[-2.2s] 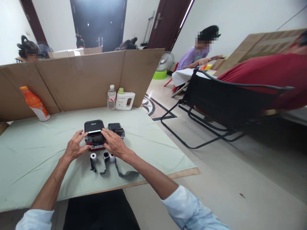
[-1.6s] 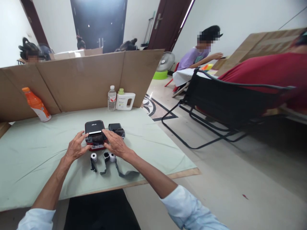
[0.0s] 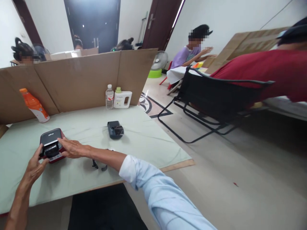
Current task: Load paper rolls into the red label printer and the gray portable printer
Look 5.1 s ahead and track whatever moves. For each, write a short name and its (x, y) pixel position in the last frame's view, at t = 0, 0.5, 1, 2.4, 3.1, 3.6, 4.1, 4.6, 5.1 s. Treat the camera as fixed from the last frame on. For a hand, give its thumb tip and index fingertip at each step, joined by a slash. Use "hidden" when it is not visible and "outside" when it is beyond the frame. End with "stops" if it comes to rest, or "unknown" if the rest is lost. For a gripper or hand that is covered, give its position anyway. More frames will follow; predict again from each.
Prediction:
gray portable printer: (115, 129) (115, 129) (109, 128) (93, 136) stops
thin paper roll with long black tail: (118, 131) (118, 131) (111, 131) (94, 138) stops
left hand: (47, 156)/(42, 143) (95, 138)/(96, 129) (106, 137)/(107, 132) (89, 144)/(89, 137) (86, 135)/(87, 133) (85, 136)/(86, 136) stops
right hand: (60, 154)/(57, 140) (121, 124)/(121, 120) (113, 128)/(111, 132) (100, 137)/(93, 133) (98, 139)/(94, 131) (96, 143)/(94, 132) stops

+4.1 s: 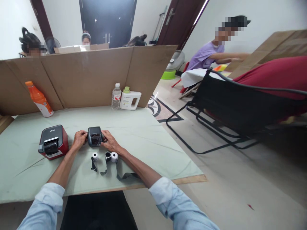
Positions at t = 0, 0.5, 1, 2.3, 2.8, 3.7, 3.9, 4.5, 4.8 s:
gray portable printer: (94, 136) (95, 136) (96, 137) (96, 136) (97, 130) stops
thin paper roll with long black tail: (95, 139) (95, 138) (96, 139) (95, 139) (94, 130) (125, 144) (130, 158) (124, 156) (124, 156)
left hand: (88, 135)/(88, 135) (89, 134)/(87, 135) (89, 135)/(88, 134) (90, 134)/(90, 127) (89, 127)/(90, 127) (116, 141)/(119, 146) (119, 153)/(123, 158) (96, 157)/(98, 153) (95, 154)/(96, 154)
right hand: (99, 144)/(97, 130) (98, 144)/(98, 130) (98, 143)/(98, 130) (100, 139)/(98, 128) (98, 130)/(94, 131) (132, 146)/(132, 150) (139, 167)/(136, 165) (144, 172)/(136, 162) (120, 159)/(116, 155)

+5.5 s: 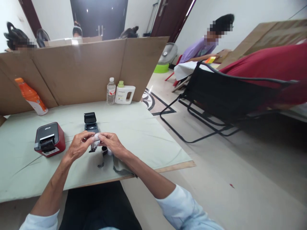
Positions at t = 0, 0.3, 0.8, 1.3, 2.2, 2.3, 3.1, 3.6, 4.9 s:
white paper roll with short printed tail: (96, 137) (94, 138) (94, 137) (88, 138) (89, 137) (89, 136) (91, 124) (91, 124) (88, 127)
left hand: (94, 138)/(96, 136) (88, 141)/(93, 137) (90, 140)/(93, 135) (89, 140)/(91, 135) (85, 143)/(90, 137) (84, 141)/(89, 136) (87, 127)/(91, 123) (87, 128)/(92, 126) (87, 122)/(85, 114)
right hand: (97, 135)/(93, 138) (99, 135)/(96, 138) (98, 135)/(93, 137) (92, 144)/(88, 138) (94, 143)/(92, 133) (94, 142)/(92, 132) (95, 136)/(93, 131) (95, 130)/(94, 131) (90, 134)/(92, 134)

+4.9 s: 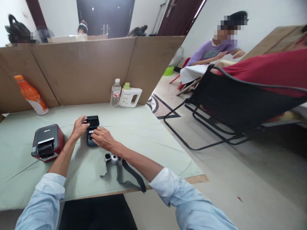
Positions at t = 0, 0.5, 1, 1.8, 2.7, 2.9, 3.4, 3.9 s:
left hand: (89, 124)/(87, 116) (89, 124)/(89, 116) (91, 134)/(92, 132) (90, 134)/(93, 134) (88, 125)/(90, 122) (88, 132)/(91, 131) (89, 138)/(91, 132) (92, 143)/(91, 133)

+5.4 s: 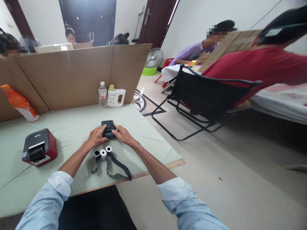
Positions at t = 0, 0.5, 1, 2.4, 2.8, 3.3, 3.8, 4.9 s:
red and black label printer: (40, 147) (40, 147) (40, 147) (47, 143) (81, 127) (88, 129) stops
thin dark roll with short gray tail: (97, 155) (97, 155) (87, 156) (87, 160) (87, 160) (87, 160) (81, 157) (84, 163)
black label paper roll: (36, 153) (36, 153) (36, 153) (46, 150) (81, 131) (88, 133) stops
left hand: (107, 139)/(106, 125) (94, 153)/(97, 145) (89, 156)/(91, 155) (46, 147)/(42, 141) (81, 133)/(76, 124) (86, 151)/(81, 144) (88, 158)/(86, 156) (83, 147)/(80, 143)
right hand: (112, 131)/(111, 127) (118, 142)/(116, 141) (113, 146)/(111, 148) (46, 144)/(51, 143) (85, 126)/(84, 126) (101, 141)/(98, 135) (107, 148)/(104, 148) (97, 140)/(94, 132)

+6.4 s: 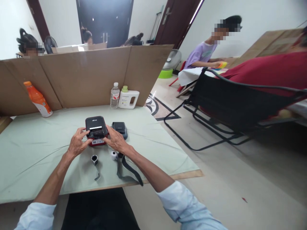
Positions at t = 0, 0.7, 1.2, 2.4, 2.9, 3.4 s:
black label paper roll: (97, 134) (97, 134) (97, 134) (96, 133) (93, 123) (90, 115)
left hand: (91, 139)/(90, 132) (90, 138)/(89, 134) (90, 139)/(89, 134) (89, 137)/(90, 130) (91, 129)/(92, 127) (93, 124)/(94, 121)
right hand: (103, 138)/(102, 127) (103, 139)/(101, 128) (101, 138)/(102, 128) (102, 136)/(100, 125) (95, 121)/(92, 122) (91, 109)/(91, 115)

